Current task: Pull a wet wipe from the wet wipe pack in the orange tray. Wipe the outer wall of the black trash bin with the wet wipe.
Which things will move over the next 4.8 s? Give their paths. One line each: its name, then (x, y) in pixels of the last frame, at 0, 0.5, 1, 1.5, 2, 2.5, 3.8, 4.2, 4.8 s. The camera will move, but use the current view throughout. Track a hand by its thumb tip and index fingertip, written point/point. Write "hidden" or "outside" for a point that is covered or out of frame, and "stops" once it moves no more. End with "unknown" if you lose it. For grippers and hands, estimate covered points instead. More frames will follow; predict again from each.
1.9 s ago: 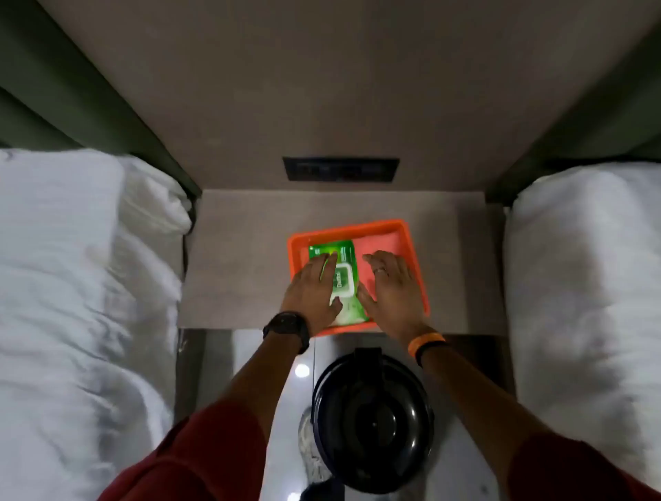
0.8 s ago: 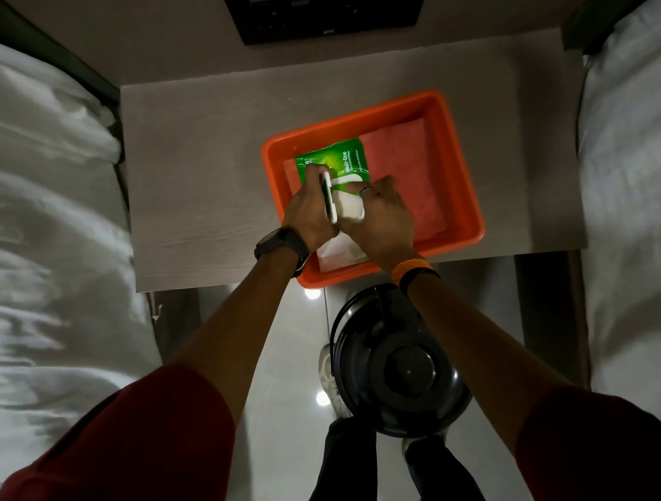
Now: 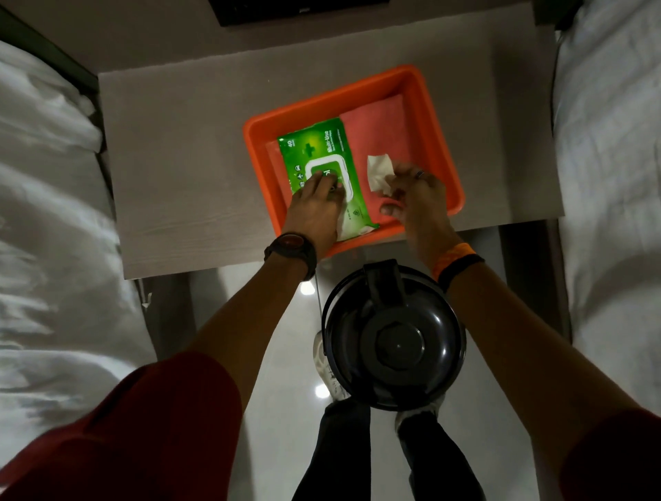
white wet wipe: (380, 174) (411, 203) (495, 316) (455, 331) (419, 345) (403, 325) (415, 304) (397, 325) (415, 321)
black pedal trash bin: (393, 337) (393, 337) (395, 343) (386, 357) (378, 356) (368, 354) (353, 328) (373, 338) (379, 335)
green wet wipe pack: (326, 181) (315, 187) stops
left hand: (329, 211)/(336, 184) (359, 249)/(368, 239) (442, 322)/(444, 287) (443, 360)/(439, 340) (407, 378)/(389, 347) (389, 372)/(369, 341) (397, 349)/(385, 340) (415, 314)/(400, 331) (421, 327)/(398, 342)
right hand: (389, 180)/(382, 170) (418, 202)/(399, 201) (499, 313)/(499, 311) (453, 358)/(440, 349) (407, 360)/(401, 332) (387, 342)/(378, 315) (417, 314)/(419, 299) (399, 342)/(408, 315) (417, 333)/(412, 311)

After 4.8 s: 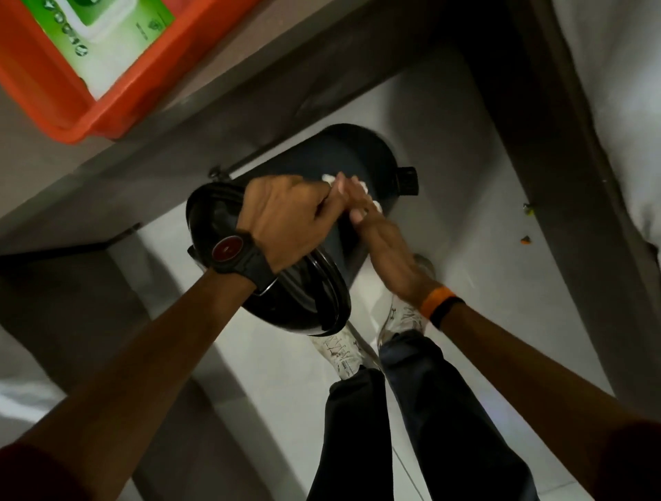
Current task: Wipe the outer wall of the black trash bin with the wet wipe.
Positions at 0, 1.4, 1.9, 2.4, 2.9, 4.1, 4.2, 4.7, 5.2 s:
white wet wipe: (351, 191) (376, 202) (410, 149) (355, 199) (345, 218) (397, 194) (407, 189) (431, 253) (399, 178)
black pedal trash bin: (299, 225) (321, 245) (337, 213) (331, 208) (325, 233) (335, 231) (339, 234) (334, 214) (310, 225)
left hand: (341, 182)/(313, 217) (301, 156)/(265, 187) (289, 131)/(284, 163) (345, 181)/(318, 221) (335, 164)/(302, 214) (320, 143)/(283, 190) (330, 153)/(288, 200) (401, 290)/(392, 294) (321, 226)/(256, 202)
right hand: (356, 204)/(347, 180) (365, 237)/(365, 201) (407, 164)/(409, 149) (372, 215)/(361, 187) (359, 248)/(332, 225) (411, 207)/(395, 202) (414, 194)/(404, 191) (429, 255)/(426, 250) (407, 167)/(402, 168)

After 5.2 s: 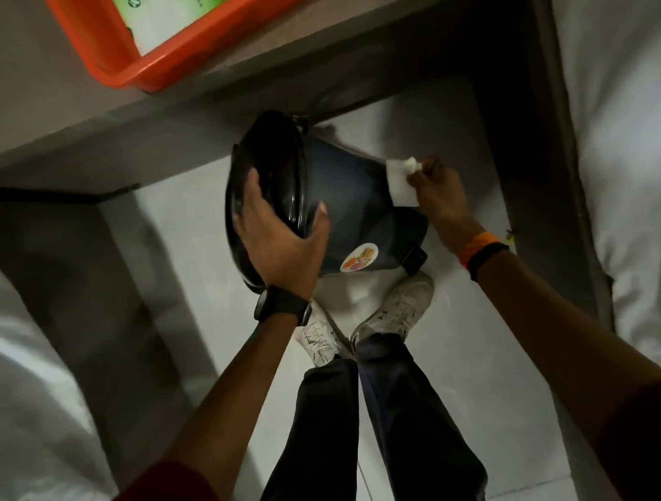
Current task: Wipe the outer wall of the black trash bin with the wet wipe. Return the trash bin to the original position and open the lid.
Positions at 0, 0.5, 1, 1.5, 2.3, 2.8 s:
white wet wipe: (403, 182) (402, 197) (425, 194) (452, 189) (416, 301) (341, 251)
black pedal trash bin: (320, 207) (319, 205) (383, 220) (350, 200) (316, 207) (316, 207)
left hand: (328, 211)/(272, 178) (299, 203)/(287, 161) (374, 240)/(350, 200) (323, 221)/(263, 182) (209, 275)/(202, 257) (217, 275)/(215, 258)
right hand: (412, 173)/(407, 173) (405, 194)/(406, 187) (481, 225)/(474, 225) (438, 207)/(439, 214) (424, 304)/(424, 291) (344, 246)/(343, 236)

